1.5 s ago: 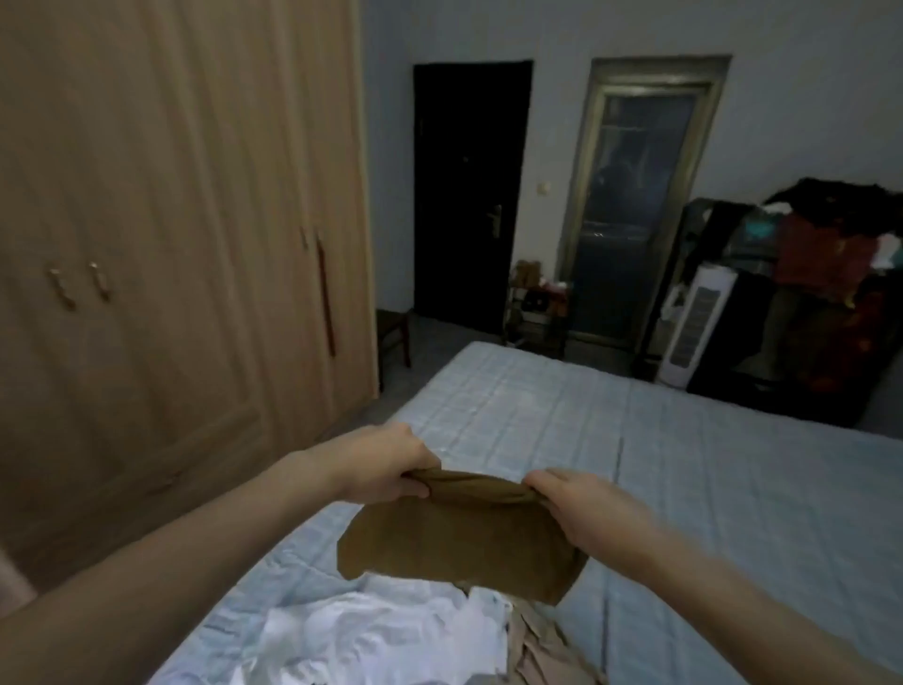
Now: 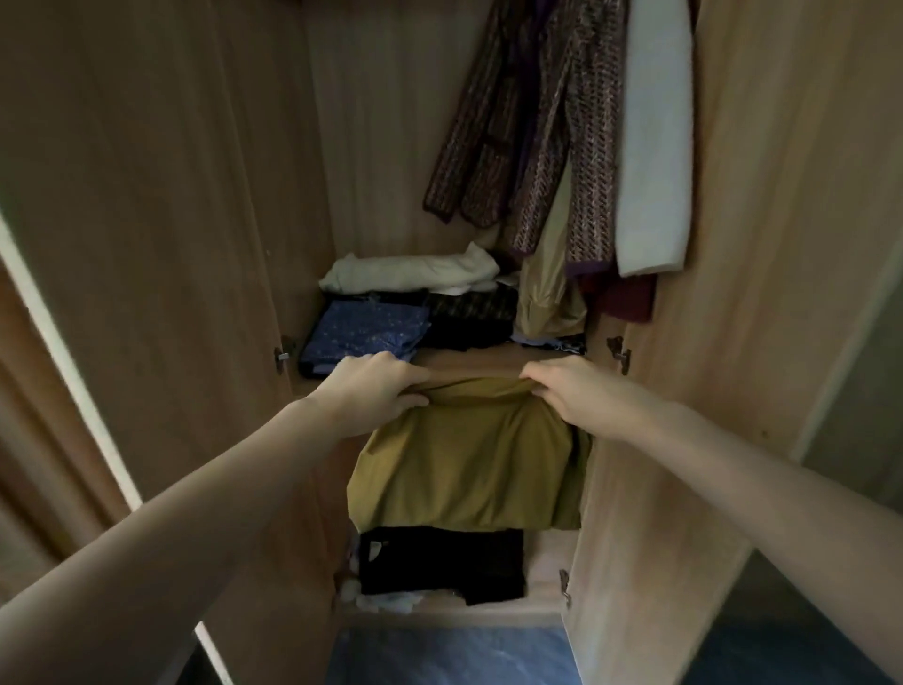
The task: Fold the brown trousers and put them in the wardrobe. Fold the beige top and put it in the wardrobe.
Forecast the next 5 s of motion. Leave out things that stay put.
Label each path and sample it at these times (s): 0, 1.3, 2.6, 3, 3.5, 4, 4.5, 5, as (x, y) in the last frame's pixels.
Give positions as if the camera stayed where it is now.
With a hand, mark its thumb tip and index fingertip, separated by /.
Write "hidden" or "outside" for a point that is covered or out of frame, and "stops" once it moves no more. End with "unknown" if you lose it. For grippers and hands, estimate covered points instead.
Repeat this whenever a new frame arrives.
brown trousers: (468, 456) (466, 386) (463, 388) (469, 367) (461, 363) (461, 363) hidden hidden
left hand: (428, 396)/(430, 388) (444, 330)/(441, 335) (464, 355)/(457, 351) (467, 343)/(463, 334) (477, 377)/(479, 351) (584, 491)/(614, 432) outside unknown
right hand: (532, 390)/(520, 391) (498, 326)/(489, 333) (470, 355)/(477, 348) (476, 338)/(481, 328) (496, 376)/(511, 363) (621, 514)/(658, 469) unknown

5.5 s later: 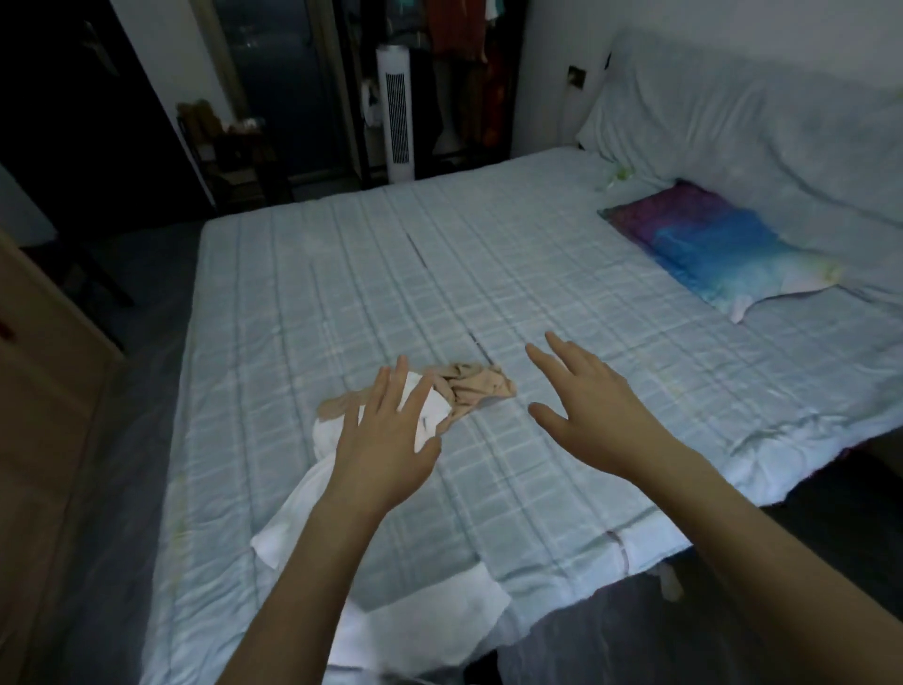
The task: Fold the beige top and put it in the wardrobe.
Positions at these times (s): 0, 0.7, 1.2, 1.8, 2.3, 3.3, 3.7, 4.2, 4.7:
beige long-sleeved top: (459, 386) (459, 386) (459, 386) (444, 382) (494, 350) (606, 228) (607, 219) (596, 234) (591, 229)
left hand: (438, 429)/(424, 364) (463, 346)/(457, 316) (480, 381)/(472, 362) (476, 393)/(470, 380) (498, 325)/(503, 329) (543, 169)/(526, 173) (551, 175)/(543, 151) (472, 164)/(484, 174) (478, 205)/(461, 192)
right hand: (531, 402)/(533, 339) (515, 331)/(511, 298) (510, 354)/(494, 333) (523, 423)/(504, 393) (531, 341)/(538, 339) (685, 119)/(688, 125) (720, 113)/(691, 114) (715, 146)/(691, 147) (679, 176)/(703, 183)

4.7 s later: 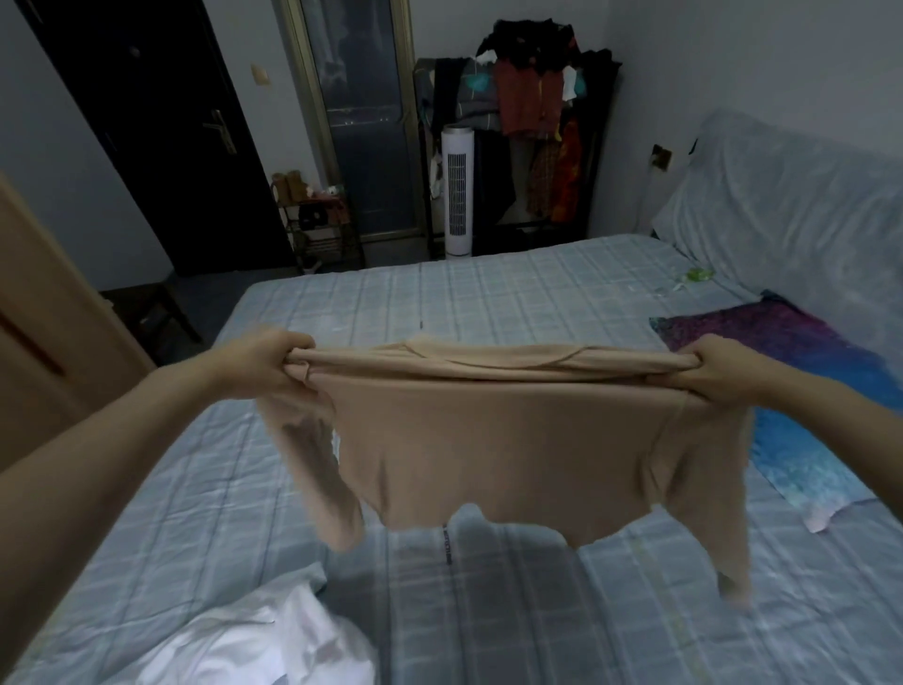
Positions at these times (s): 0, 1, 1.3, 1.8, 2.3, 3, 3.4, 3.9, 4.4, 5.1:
beige long-sleeved top: (497, 438) (466, 357) (460, 343) (471, 493) (477, 566) (479, 588) (480, 583) (475, 548) (473, 516) (470, 505)

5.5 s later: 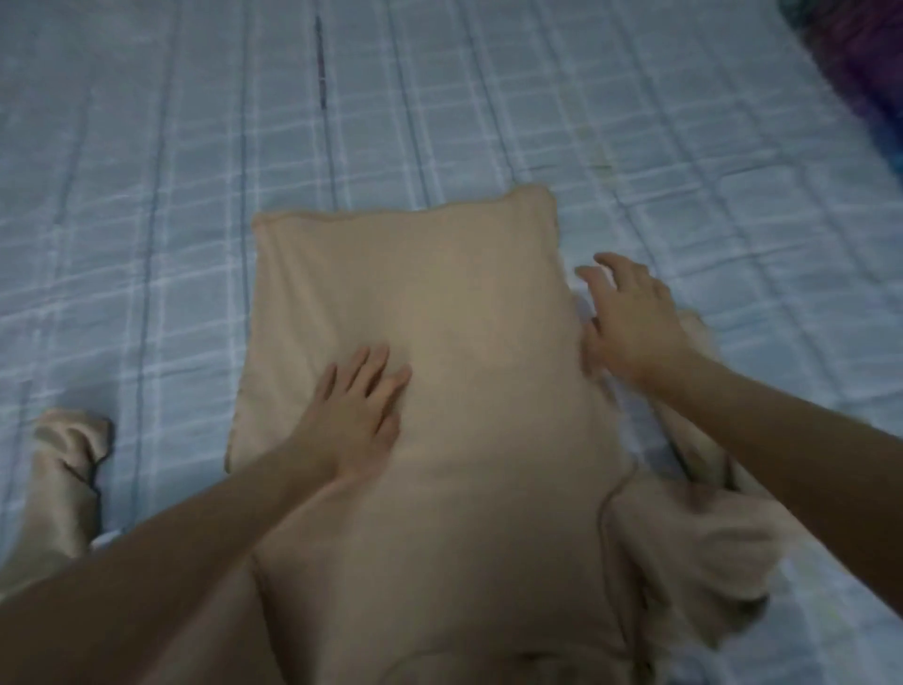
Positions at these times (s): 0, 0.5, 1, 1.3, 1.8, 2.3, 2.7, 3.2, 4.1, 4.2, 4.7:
beige long-sleeved top: (430, 438) (426, 456) (468, 462) (442, 437) (474, 495) (434, 473) (433, 473) (418, 484) (274, 514) (243, 506) (290, 526)
left hand: (398, 414)/(402, 371) (662, 609)/(698, 568) (722, 605)/(738, 551) (702, 629)/(702, 539) (619, 462)/(668, 497) (250, 601)/(239, 616) (243, 637)/(246, 567) outside outside outside outside
right hand: (585, 313)/(586, 273) (895, 370)/(861, 421) outside outside (758, 451)/(760, 440) outside/(398, 633) (555, 581)/(570, 509) (248, 669)/(189, 624) outside outside (42, 540)/outside

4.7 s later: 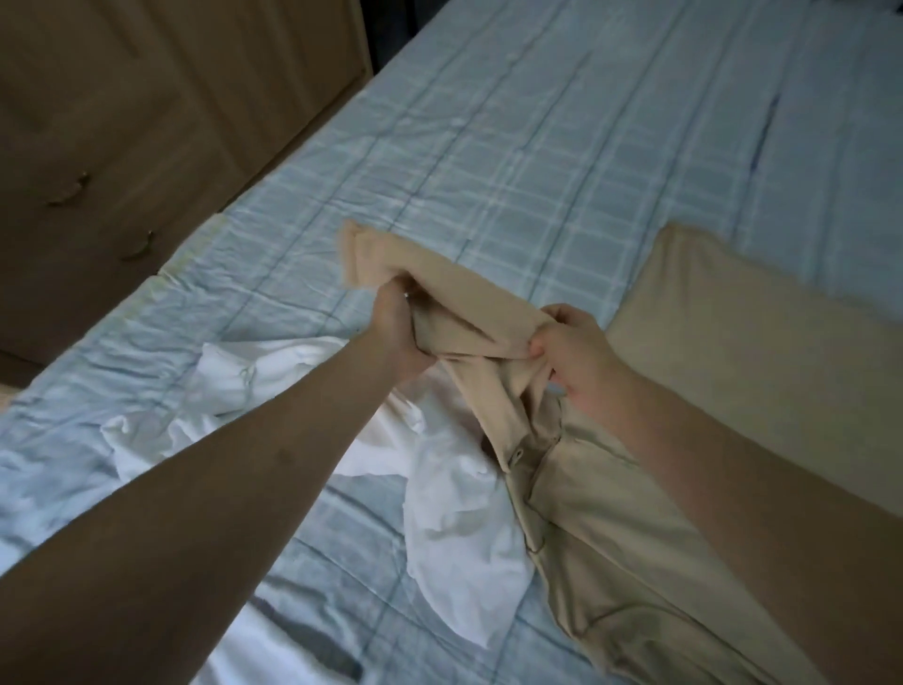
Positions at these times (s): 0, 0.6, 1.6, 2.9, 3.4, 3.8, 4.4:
beige long-sleeved top: (720, 452) (759, 499) (755, 499) (782, 490) (776, 478) (769, 461) (780, 469)
left hand: (417, 284)/(446, 282) (572, 286)/(557, 286) (598, 537)/(630, 484) (635, 585)/(632, 594) (631, 542)/(639, 545) (554, 522)/(606, 506) (551, 495)/(610, 489)
right hand: (534, 347)/(533, 327) (615, 313)/(609, 293) outside (821, 682)/(786, 653) (810, 668)/(792, 642) outside/(817, 628) outside/(848, 648)

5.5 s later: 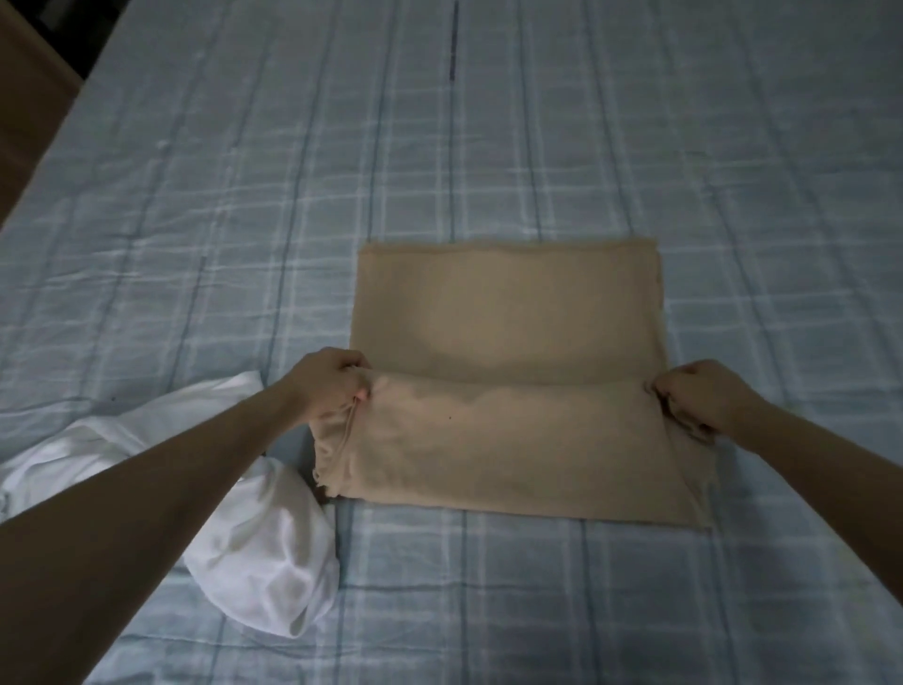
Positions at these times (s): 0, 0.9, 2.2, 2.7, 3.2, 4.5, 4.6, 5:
beige long-sleeved top: (511, 384) (509, 376) (523, 373) (514, 366) (520, 366) (415, 362) stops
left hand: (369, 391)/(372, 388) (424, 445)/(431, 405) (352, 309)/(361, 328) (416, 347)/(419, 314) (476, 363)/(481, 319) (352, 368)/(334, 322) (362, 373)/(359, 318) (415, 434)/(425, 357)
right hand: (655, 385)/(671, 409) (600, 426)/(613, 373) (670, 317)/(666, 317) (601, 339)/(609, 308) (603, 333)/(617, 298) (429, 357)/(442, 312) (425, 361)/(440, 318) (435, 363)/(443, 320)

